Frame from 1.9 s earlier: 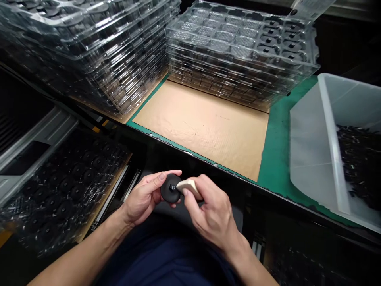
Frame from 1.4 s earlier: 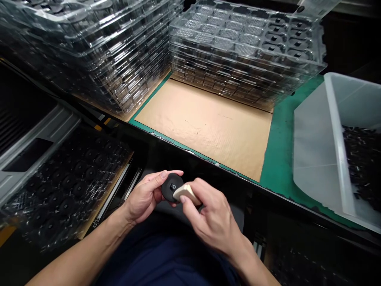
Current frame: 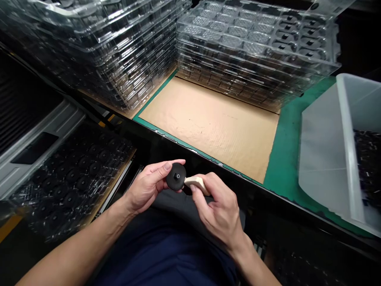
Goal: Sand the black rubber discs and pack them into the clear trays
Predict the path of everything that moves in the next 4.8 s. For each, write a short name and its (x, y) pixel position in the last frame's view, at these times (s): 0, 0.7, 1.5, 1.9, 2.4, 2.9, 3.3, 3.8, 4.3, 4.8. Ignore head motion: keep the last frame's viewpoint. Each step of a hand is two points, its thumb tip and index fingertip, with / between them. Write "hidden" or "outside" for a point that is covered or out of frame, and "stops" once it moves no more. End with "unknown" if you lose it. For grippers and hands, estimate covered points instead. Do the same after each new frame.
cream sanding block: (196, 184) (198, 183) (194, 185) (199, 180) (177, 200) (192, 181) (190, 182) (196, 180) (190, 181) (178, 197)
black rubber disc: (176, 176) (182, 180) (179, 175) (184, 179) (181, 210) (181, 188) (180, 188) (179, 172) (180, 190) (174, 207)
left hand: (175, 162)/(184, 161) (180, 170)/(188, 165) (177, 168)/(184, 161) (179, 172)/(185, 166) (181, 177)/(189, 187) (180, 178)/(186, 174) (179, 179)/(185, 173) (182, 185)/(177, 158) (175, 183)/(185, 174) (176, 184)/(183, 200)
right hand: (195, 188)/(188, 187) (195, 186)/(190, 187) (194, 185)/(189, 188) (194, 183)/(190, 186) (188, 194)/(179, 189) (193, 185)/(188, 185) (191, 188)/(187, 188) (192, 180)/(189, 184) (191, 184)/(187, 187) (183, 197)/(174, 195)

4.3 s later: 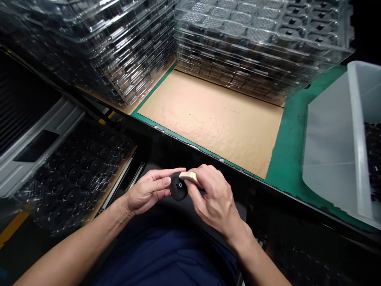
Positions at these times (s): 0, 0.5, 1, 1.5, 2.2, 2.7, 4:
cream sanding block: (189, 177) (176, 193) (186, 177) (184, 177) (191, 205) (192, 204) outside
black rubber disc: (179, 186) (173, 203) (179, 168) (177, 188) (185, 185) (185, 181) outside
left hand: (174, 179)/(184, 170) (175, 180)/(182, 196) (180, 184)/(178, 160) (171, 182)/(182, 172) (188, 176)/(194, 168) (199, 188)/(196, 162) (264, 242)/(245, 225)
right hand: (190, 179)/(187, 183) (182, 193)/(173, 191) (183, 178)/(181, 184) (187, 180)/(182, 180) (190, 185)/(192, 202) (201, 182)/(187, 192) outside

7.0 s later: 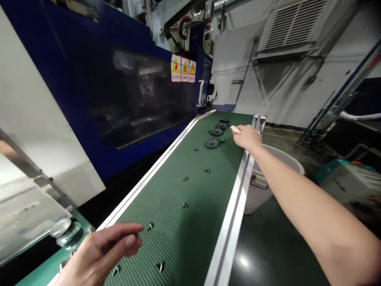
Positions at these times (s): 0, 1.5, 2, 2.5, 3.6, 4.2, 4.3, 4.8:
cream sanding block: (236, 130) (217, 119) (178, 185) outside hidden hidden hidden hidden
black rubber disc: (224, 121) (218, 126) (178, 199) hidden hidden hidden hidden hidden
black rubber disc: (221, 126) (217, 129) (171, 200) outside hidden hidden hidden hidden
black rubber disc: (217, 132) (215, 136) outside hidden hidden hidden hidden hidden
black rubber disc: (212, 144) (209, 145) outside hidden hidden hidden hidden hidden
right hand: (233, 133)/(234, 133) (220, 123)/(218, 120) unknown

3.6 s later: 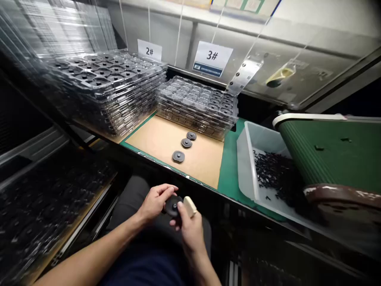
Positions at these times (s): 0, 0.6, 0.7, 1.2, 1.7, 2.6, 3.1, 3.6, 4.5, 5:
cream sanding block: (190, 206) (182, 195) (180, 193) (180, 185) (178, 193) (176, 188) (171, 190) (172, 191) (170, 191) (165, 190)
black rubber disc: (174, 207) (169, 192) (166, 185) (167, 175) (167, 179) (162, 181) (158, 188) (157, 188) (158, 189) (155, 192)
left hand: (175, 188)/(178, 190) (168, 202)/(168, 181) (164, 190)/(166, 177) (164, 182)/(166, 172) (165, 188)/(166, 174) (162, 190)/(164, 176) (156, 182)/(165, 182) (156, 182)/(164, 183) (158, 184)/(166, 186) (158, 183)/(166, 189)
right hand: (177, 200)/(174, 207) (173, 189)/(166, 196) (172, 188)/(167, 191) (179, 186)/(175, 185) (176, 191)/(173, 195) (172, 190)/(170, 194) (169, 192)/(166, 194) (168, 193)/(167, 199) (168, 193)/(164, 195) (166, 192)/(162, 191)

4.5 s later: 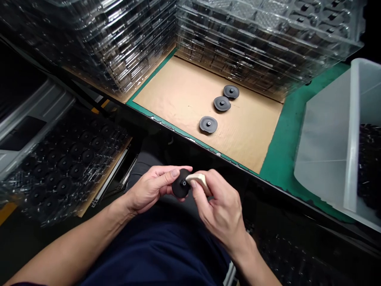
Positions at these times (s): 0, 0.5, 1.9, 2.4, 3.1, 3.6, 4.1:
cream sanding block: (198, 181) (189, 178) (176, 194) (190, 175) (185, 176) (188, 172) (172, 194)
black rubber disc: (182, 184) (177, 186) (174, 198) (175, 181) (177, 169) (174, 177) (172, 201)
left hand: (181, 170)/(191, 171) (180, 170)/(191, 174) (177, 173)/(185, 185) (174, 173)/(180, 165) (177, 183)/(176, 158) (170, 181)/(175, 160) (171, 176)/(182, 182)
right hand: (195, 184)/(189, 185) (191, 182)/(185, 178) (184, 189)/(173, 184) (186, 177)/(184, 181) (181, 176)/(181, 185) (186, 174)/(184, 176) (180, 188)/(171, 184)

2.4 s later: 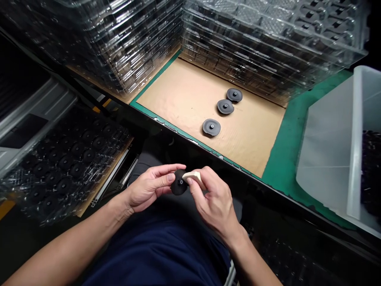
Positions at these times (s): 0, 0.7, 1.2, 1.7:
cream sanding block: (194, 177) (189, 178) (192, 174) (176, 195)
black rubber disc: (179, 182) (181, 170) (178, 179) (175, 202)
left hand: (178, 175)/(184, 166) (181, 185)/(180, 159) (175, 183)/(179, 161) (174, 177)/(185, 183)
right hand: (190, 179)/(188, 182) (185, 177)/(184, 187) (190, 176)/(188, 177) (184, 189)/(175, 186)

